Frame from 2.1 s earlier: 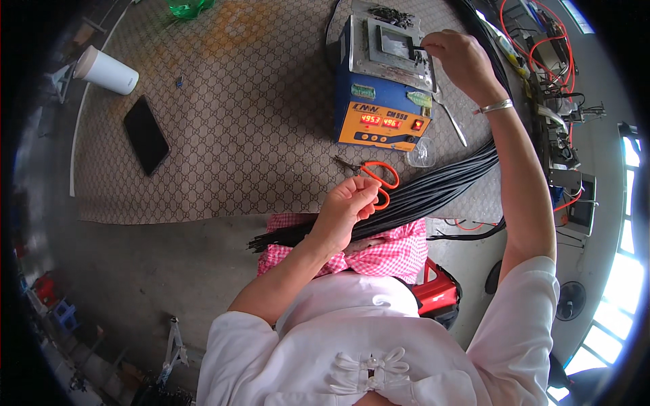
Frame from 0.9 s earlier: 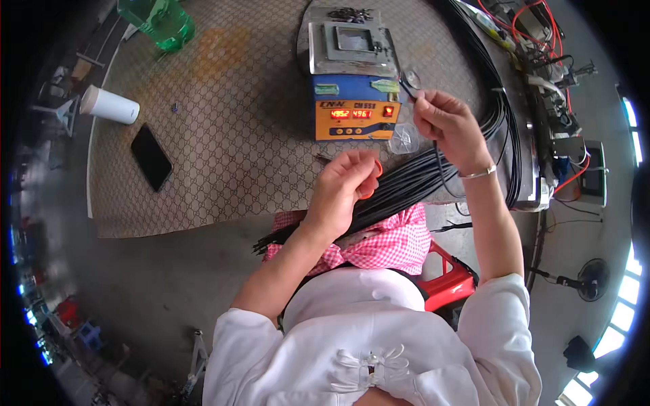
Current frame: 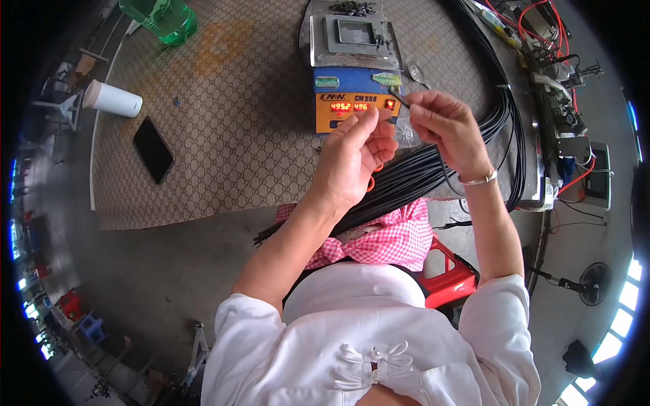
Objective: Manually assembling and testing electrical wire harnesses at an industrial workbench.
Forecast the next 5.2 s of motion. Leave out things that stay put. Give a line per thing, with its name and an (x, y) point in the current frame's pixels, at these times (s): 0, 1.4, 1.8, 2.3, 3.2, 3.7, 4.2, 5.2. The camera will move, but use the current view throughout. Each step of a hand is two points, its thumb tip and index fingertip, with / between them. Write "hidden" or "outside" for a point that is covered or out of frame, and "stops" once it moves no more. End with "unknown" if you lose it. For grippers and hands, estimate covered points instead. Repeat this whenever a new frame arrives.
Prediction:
black cable: (403, 100) (380, 42) (403, 91) (417, 133) (431, 154) (432, 155) (424, 156) (411, 141)
left hand: (368, 109)/(385, 116) (355, 144)/(365, 146) (372, 139)/(382, 139) (385, 127)/(409, 132) (410, 143)/(429, 149) (411, 146)/(423, 150) (407, 147)/(413, 146) (389, 127)/(397, 132)
right hand: (418, 107)/(408, 100) (389, 46)/(388, 43) (411, 100)/(404, 94) (423, 145)/(424, 135) (436, 164)/(433, 157) (436, 165)/(436, 157) (425, 165)/(431, 154) (417, 152)/(415, 153)

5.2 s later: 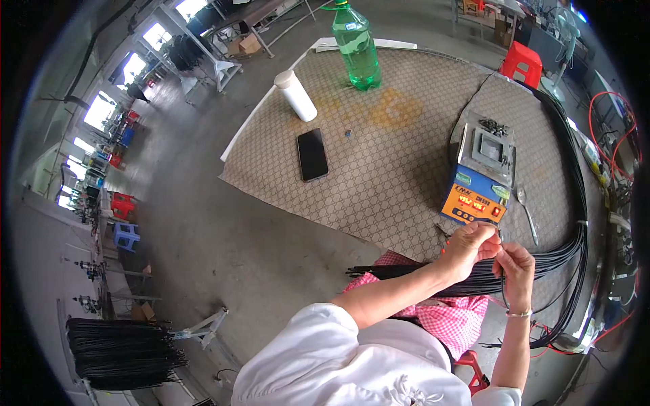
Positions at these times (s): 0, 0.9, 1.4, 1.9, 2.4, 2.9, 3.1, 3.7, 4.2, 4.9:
black cable: (501, 242) (493, 226) (511, 185) (506, 164) (505, 166) (507, 167) (511, 184) (523, 328) hidden hidden
left hand: (491, 226)/(494, 232) (481, 214)/(484, 220) (466, 214)/(473, 218) (456, 230)/(462, 230) (455, 231)/(461, 231) (457, 233)/(461, 233) (458, 235)/(463, 236) (465, 258)/(469, 260) (496, 277)/(504, 263) (461, 294)/(458, 292)
right hand: (501, 251)/(500, 253) (497, 240)/(497, 238) (514, 195)/(513, 195) (510, 172)/(512, 171) (509, 172)/(511, 172) (513, 174)/(511, 175) (517, 195)/(514, 197) (524, 330)/(525, 330) (562, 258)/(560, 269) (522, 279)/(524, 274)

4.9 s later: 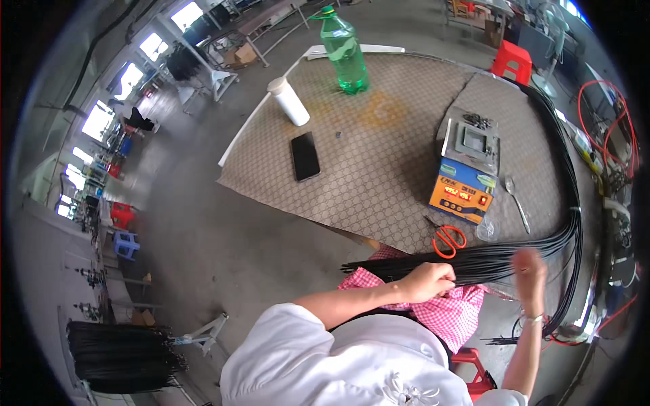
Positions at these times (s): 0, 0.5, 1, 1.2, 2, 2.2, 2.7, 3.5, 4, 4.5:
black cable: hidden (451, 287) (456, 286) (456, 288) (466, 270) (465, 271) (473, 266) (461, 267) (434, 274) (432, 274)
orange-handled scissors: (445, 235) (445, 235) (445, 235) (445, 235) (445, 235) (445, 235) (445, 235) (445, 235) (442, 237) (459, 269)
left hand: (452, 285)/(449, 284) (433, 279)/(436, 283) (434, 286)/(434, 283) (446, 286)/(446, 284) (460, 263)/(465, 258) (458, 263)/(464, 258) (460, 243)/(464, 247) (459, 256)/(465, 257) (435, 256)/(439, 256) (438, 254)/(442, 257)
right hand: (515, 270)/(517, 264) (482, 292)/(485, 287) (482, 293)/(484, 286) (463, 297)/(466, 290) (472, 277)/(470, 279) (472, 278)/(469, 280) (483, 272)/(475, 276) (466, 271)/(459, 274) (446, 239)/(446, 226) (452, 271)/(448, 270)

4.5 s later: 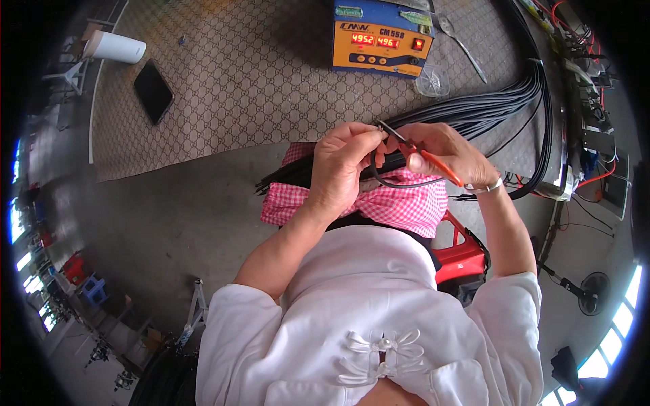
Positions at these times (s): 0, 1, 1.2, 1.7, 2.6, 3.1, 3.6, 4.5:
black cable: (374, 165) (374, 160) (377, 151) (392, 142) (404, 132) (410, 134) (418, 130) (416, 134)
orange-handled scissors: (416, 151) (381, 105) (358, 92) stops
left hand: (373, 133)/(380, 135) (370, 132)/(378, 130) (361, 129)/(370, 124) (376, 129)/(379, 126) (390, 131)/(394, 125) (397, 125)/(400, 120) (405, 127)/(410, 121) (392, 114)/(404, 125)
right hand: (407, 159)/(395, 150) (387, 119)/(378, 89) (373, 107)/(371, 92) (401, 151)/(400, 155) (413, 142)/(411, 145) (415, 145)/(417, 146) unknown

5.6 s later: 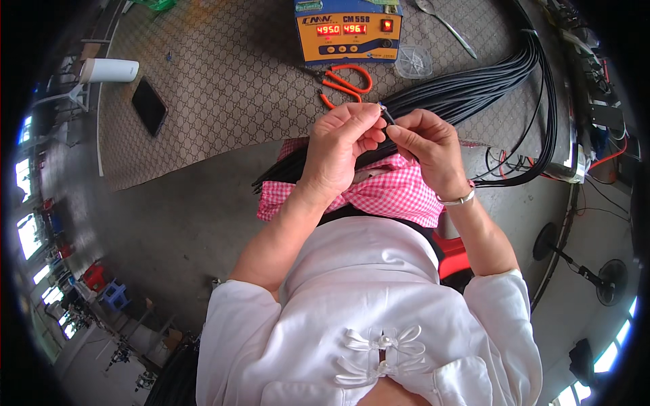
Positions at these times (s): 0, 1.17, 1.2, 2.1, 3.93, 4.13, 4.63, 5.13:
black cable: (389, 120) (398, 123) (398, 123) (398, 122) (436, 67) (437, 66) outside outside
left hand: (367, 103)/(377, 109) (371, 107)/(386, 112) (372, 106)/(386, 112) (370, 103)/(385, 113) (377, 137)/(382, 140) (378, 137)/(382, 140) (378, 137)/(383, 142) (379, 141)/(386, 146)
right hand: (395, 127)/(396, 130) (413, 123)/(400, 135) (413, 123)/(400, 135) (416, 122)/(406, 132) (445, 67)/(444, 67) (445, 66)/(446, 65) outside outside

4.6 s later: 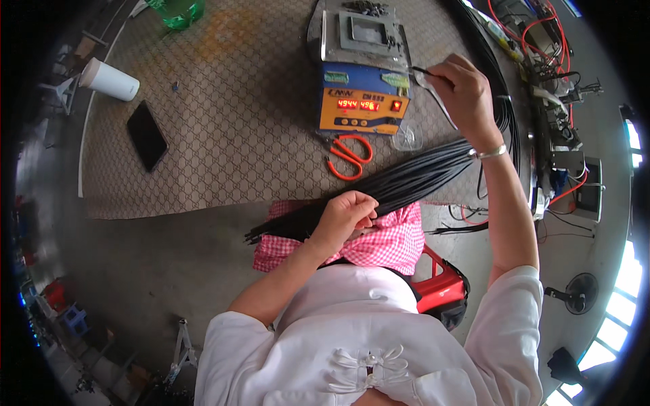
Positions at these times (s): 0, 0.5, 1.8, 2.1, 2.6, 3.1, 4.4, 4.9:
black cable: (424, 71) (393, 36) (388, 40) (391, 36) (385, 31) (385, 30) (390, 32) (395, 36)
right hand: (434, 76)/(435, 74) (404, 29)/(401, 30) (397, 39)/(399, 40) (401, 35)/(400, 34) (403, 28)/(390, 26) (400, 27)/(390, 24) (399, 25)/(397, 25) (403, 32)/(401, 36)

